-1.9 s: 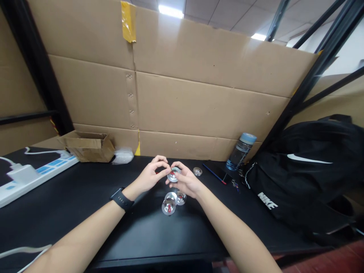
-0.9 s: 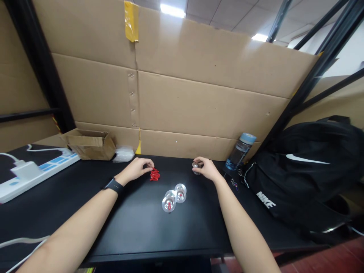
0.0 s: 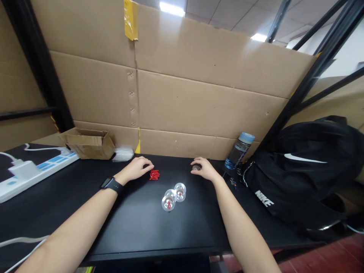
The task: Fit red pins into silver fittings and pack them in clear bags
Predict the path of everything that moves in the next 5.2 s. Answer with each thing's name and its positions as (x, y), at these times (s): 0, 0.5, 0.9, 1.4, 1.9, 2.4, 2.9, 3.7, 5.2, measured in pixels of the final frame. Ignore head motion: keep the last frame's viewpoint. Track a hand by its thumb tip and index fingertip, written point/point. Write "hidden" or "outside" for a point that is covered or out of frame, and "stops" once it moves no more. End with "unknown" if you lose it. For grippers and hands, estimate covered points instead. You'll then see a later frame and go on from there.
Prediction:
silver disc fitting: (168, 203) (167, 203) (172, 171) (171, 172) (172, 173) (196, 165) (198, 168) stops
silver disc fitting: (171, 196) (171, 196) (171, 196) (171, 196) (171, 196) (171, 196) (171, 196) (170, 195) (173, 169)
red pin: (168, 205) (168, 203) (173, 170) (171, 172) (171, 173) (153, 169) hidden hidden hidden
red pin: hidden hidden (172, 197) (172, 197) (172, 197) (172, 197) (172, 197) (172, 197) (175, 170)
left hand: (154, 166)/(154, 168) (154, 165)/(154, 167) (167, 173)/(168, 171) (169, 171)/(170, 172) (169, 171)/(170, 173) (155, 167)/(153, 168) (153, 168)/(152, 170) (155, 166)/(154, 168) (170, 169)/(173, 168)
right hand: (191, 173)/(191, 166) (167, 205)/(165, 204) (172, 171)/(173, 170) (169, 179)/(172, 170) (165, 180)/(172, 172) (194, 168)/(193, 161) (194, 172)/(194, 167) (173, 196)/(166, 190) (170, 177)/(169, 164)

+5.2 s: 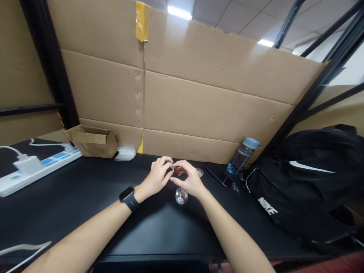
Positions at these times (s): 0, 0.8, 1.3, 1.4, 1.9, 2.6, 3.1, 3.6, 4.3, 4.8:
silver disc fitting: (176, 171) (198, 170) (199, 171) (199, 172) (198, 174) (198, 174) (198, 175) (198, 175) hidden hidden
silver disc fitting: (181, 197) (181, 197) (181, 197) (181, 197) (181, 197) (182, 197) (173, 183) (171, 179) (177, 165) (175, 168)
red pin: (179, 172) (153, 172) hidden hidden hidden hidden hidden hidden hidden hidden
red pin: hidden (182, 197) (182, 197) (182, 197) (182, 197) (182, 196) (173, 181) (171, 177) (178, 163) (176, 167)
left hand: (172, 171)/(175, 170) (155, 171)/(154, 172) (155, 167)/(154, 168) (155, 167)/(154, 168) (178, 197)/(182, 192) (182, 200)/(185, 199) (175, 180)/(176, 181) (173, 176)/(173, 177) (166, 169)/(168, 168) (172, 171)/(173, 169)
right hand: (172, 179)/(172, 166) (196, 175)/(196, 166) (196, 175)/(196, 171) (197, 176)/(196, 171) (198, 179)/(196, 170) (198, 180)/(195, 172) (182, 185)/(180, 172) (170, 189)/(170, 171) (177, 172)/(182, 162) (175, 178)/(179, 162)

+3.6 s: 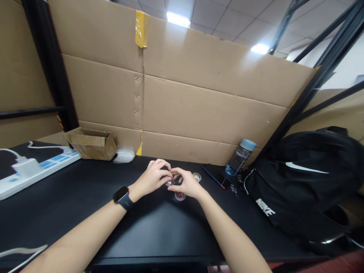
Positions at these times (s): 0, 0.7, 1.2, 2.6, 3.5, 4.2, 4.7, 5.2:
silver disc fitting: (170, 181) (176, 167) (173, 169) (197, 175) (197, 178) hidden hidden hidden
silver disc fitting: (180, 195) (180, 195) (180, 195) (180, 195) (180, 195) (180, 194) (174, 181) (177, 170)
red pin: (170, 179) (177, 165) (175, 169) (154, 175) (155, 175) hidden hidden hidden
red pin: (180, 195) (180, 195) (180, 195) (180, 195) (180, 195) (179, 195) (174, 181) (170, 171)
left hand: (171, 178)/(172, 179) (165, 171)/(166, 170) (171, 173)/(171, 171) (153, 176)/(154, 176) (155, 176)/(155, 174) (167, 187)/(167, 187) (173, 181)/(173, 180) (165, 171)/(166, 171)
right hand: (168, 190)/(168, 173) (175, 173)/(180, 163) (173, 179)/(177, 164) (196, 180)/(195, 172) (196, 185)/(193, 175) (181, 192)/(182, 191) (173, 177)/(175, 182) (176, 176)/(180, 165)

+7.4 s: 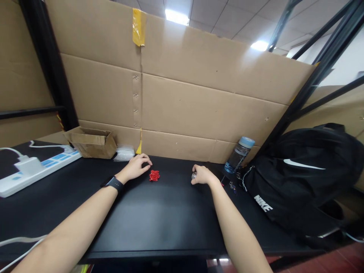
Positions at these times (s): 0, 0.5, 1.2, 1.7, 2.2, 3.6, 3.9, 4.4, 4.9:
stack of silver discs: (194, 177) (194, 177) (198, 168) (197, 169) (195, 170) (200, 164) (196, 168) (188, 175) (190, 172)
right hand: (193, 184)/(192, 172) (193, 185)/(193, 177) (192, 163)/(195, 165) (194, 164)/(196, 165) (192, 165)/(195, 165) (197, 159)/(199, 160) (193, 163)/(196, 163) (184, 171)/(184, 170) (189, 166)/(191, 165)

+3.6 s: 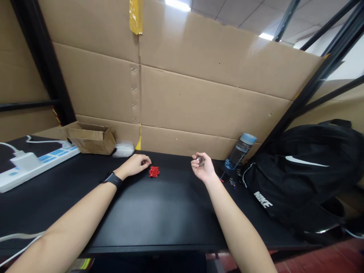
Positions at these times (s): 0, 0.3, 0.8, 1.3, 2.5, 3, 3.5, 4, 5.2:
stack of silver discs: (200, 161) (197, 164) (188, 172) (190, 168) (200, 164) (199, 163) (198, 165) stops
right hand: (197, 155)/(199, 156) (193, 159)/(196, 160) (184, 167)/(184, 166) (189, 163)/(191, 161) (201, 160)/(204, 160) (201, 160)/(204, 160) (199, 161)/(200, 160) (195, 163)/(196, 161) (196, 170)/(197, 161)

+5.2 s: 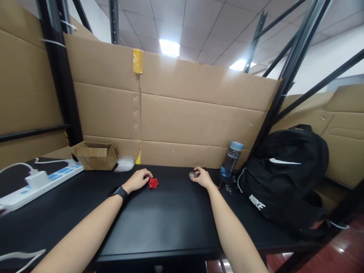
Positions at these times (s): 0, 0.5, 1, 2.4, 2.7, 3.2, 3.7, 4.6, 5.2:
silver disc fitting: hidden hidden hidden hidden hidden hidden (194, 173) (168, 172) (168, 173)
red pin: hidden hidden hidden hidden hidden (155, 177) (159, 171) (166, 171) (166, 173)
left hand: (148, 178)/(152, 179) (146, 182)/(150, 175) (142, 204)/(148, 176) (155, 179)/(156, 179) (156, 180)/(156, 181) (156, 176)/(156, 178) (159, 171)/(159, 171) (165, 172)/(166, 173) (165, 173)/(166, 174)

